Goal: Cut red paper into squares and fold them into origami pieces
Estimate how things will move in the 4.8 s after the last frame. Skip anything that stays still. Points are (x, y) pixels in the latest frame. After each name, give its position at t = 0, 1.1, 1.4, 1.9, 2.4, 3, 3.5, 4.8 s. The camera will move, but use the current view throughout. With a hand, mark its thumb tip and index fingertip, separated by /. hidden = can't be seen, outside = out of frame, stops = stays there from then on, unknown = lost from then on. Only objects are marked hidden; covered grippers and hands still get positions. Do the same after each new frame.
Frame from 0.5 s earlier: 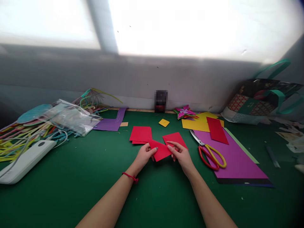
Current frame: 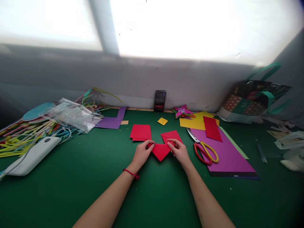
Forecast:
left hand: (154, 144)/(155, 143) (152, 157)/(160, 150) (152, 158)/(159, 152) (153, 159)/(157, 159) (154, 162)/(157, 162) (157, 159)/(155, 163) (157, 152)/(155, 156) (157, 152)/(156, 154)
right hand: (170, 143)/(167, 141) (172, 151)/(166, 146) (165, 158)/(159, 153) (167, 154)/(162, 150) (166, 155)/(164, 152) (164, 157)/(163, 159) (163, 153)/(165, 157) (163, 152)/(165, 157)

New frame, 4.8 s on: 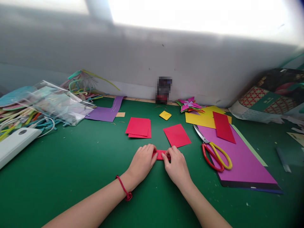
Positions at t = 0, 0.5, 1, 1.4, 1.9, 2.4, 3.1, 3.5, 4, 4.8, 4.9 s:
right hand: (165, 153)/(167, 159) (165, 153)/(167, 159) (165, 153)/(167, 159) (165, 153)/(166, 159) (164, 153)/(166, 159) (165, 153)/(166, 159) (165, 153)/(166, 159) (165, 154)/(166, 159) (164, 154)/(165, 157) (161, 155)/(164, 142) (162, 154)/(165, 141)

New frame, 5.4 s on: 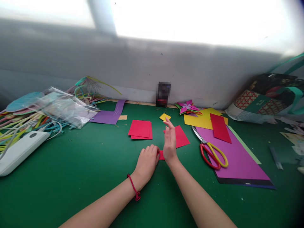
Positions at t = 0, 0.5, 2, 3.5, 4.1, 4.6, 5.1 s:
folded red paper triangle: (161, 155) (162, 155) (161, 155) (161, 155) (160, 156) (168, 144) (168, 150)
left hand: (158, 154)/(158, 155) (158, 154)/(158, 155) (158, 142)/(156, 130) unknown
right hand: (168, 131)/(165, 122) (176, 133)/(163, 131) (164, 133)/(159, 134) (159, 158)/(166, 158) (160, 159)/(165, 159) (172, 145)/(171, 150) (171, 146)/(171, 154)

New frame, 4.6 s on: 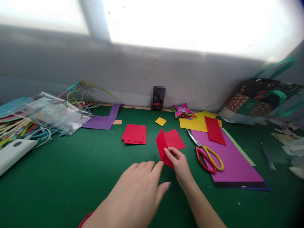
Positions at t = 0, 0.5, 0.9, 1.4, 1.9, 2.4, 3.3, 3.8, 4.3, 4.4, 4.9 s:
folded red paper triangle: (163, 149) (163, 156) (164, 160) (167, 154) (161, 153) (160, 153) (159, 149) (157, 148) (156, 150) (156, 149) (153, 149)
left hand: (163, 183)/(163, 170) (159, 145)/(156, 155) (162, 145)/(158, 155) (168, 147)/(166, 158) (159, 150)/(157, 161) (156, 149)/(155, 157) (157, 149)/(157, 151) (153, 146)/(152, 145) (151, 144)/(148, 146) (151, 144)/(151, 145) (149, 141)/(155, 143)
right hand: (167, 150)/(166, 154) (165, 151)/(166, 159) (167, 151)/(170, 159) (170, 148)/(171, 155) (165, 147)/(168, 155) (167, 146)/(167, 151) (166, 146)/(163, 143) (165, 147)/(162, 145) (164, 148)/(163, 150) (164, 148)/(163, 150) (160, 150)/(159, 146)

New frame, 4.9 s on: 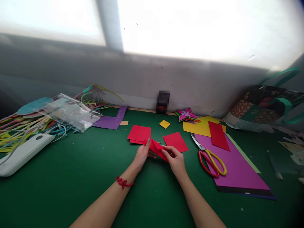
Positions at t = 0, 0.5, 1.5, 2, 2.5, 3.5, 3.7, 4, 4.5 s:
folded red paper triangle: (157, 149) (162, 152) (161, 160) (161, 157) (160, 156) (156, 151) stops
left hand: (153, 141)/(159, 143) (160, 150)/(162, 149) (159, 150)/(161, 151) (162, 151)/(164, 150) (161, 151)/(163, 149) (159, 148)/(157, 141) (160, 148)/(160, 142) (160, 147)/(160, 146) (158, 146)/(158, 146)
right hand: (164, 150)/(162, 147) (168, 148)/(168, 152) (167, 149)/(168, 155) (167, 149)/(167, 154) (165, 149)/(163, 149) (161, 154)/(157, 147) (162, 154)/(156, 149) (162, 154)/(156, 152) (160, 153)/(157, 158)

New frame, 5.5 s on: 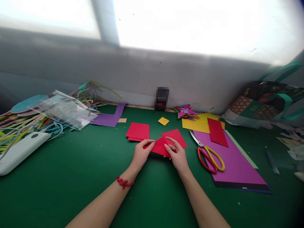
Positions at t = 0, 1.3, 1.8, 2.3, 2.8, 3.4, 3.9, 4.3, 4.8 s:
folded red paper triangle: (160, 148) (156, 157) stops
left hand: (155, 143)/(156, 142) (152, 165)/(154, 168) (147, 157)/(153, 151) (149, 166)/(154, 166) (151, 160)/(151, 163) (151, 156)/(150, 158) stops
right hand: (167, 144)/(166, 138) (164, 165)/(159, 162) (165, 165)/(159, 163) (165, 165)/(161, 163) (165, 162)/(163, 164) (164, 158)/(167, 162) stops

